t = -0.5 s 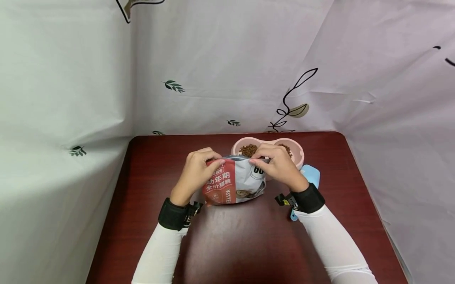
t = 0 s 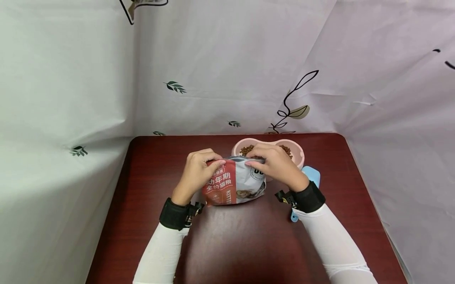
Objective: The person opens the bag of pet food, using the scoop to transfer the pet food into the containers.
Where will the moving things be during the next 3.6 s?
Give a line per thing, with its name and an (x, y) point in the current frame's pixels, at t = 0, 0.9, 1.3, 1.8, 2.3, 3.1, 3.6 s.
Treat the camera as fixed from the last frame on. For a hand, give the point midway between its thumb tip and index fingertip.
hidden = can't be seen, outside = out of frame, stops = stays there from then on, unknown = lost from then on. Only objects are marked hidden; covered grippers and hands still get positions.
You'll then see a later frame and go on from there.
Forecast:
left hand: (226, 163) (230, 163) (230, 165) (236, 165) (236, 165) (221, 167) (218, 170)
right hand: (247, 163) (248, 162) (243, 164) (244, 166) (238, 164) (241, 165) (250, 167)

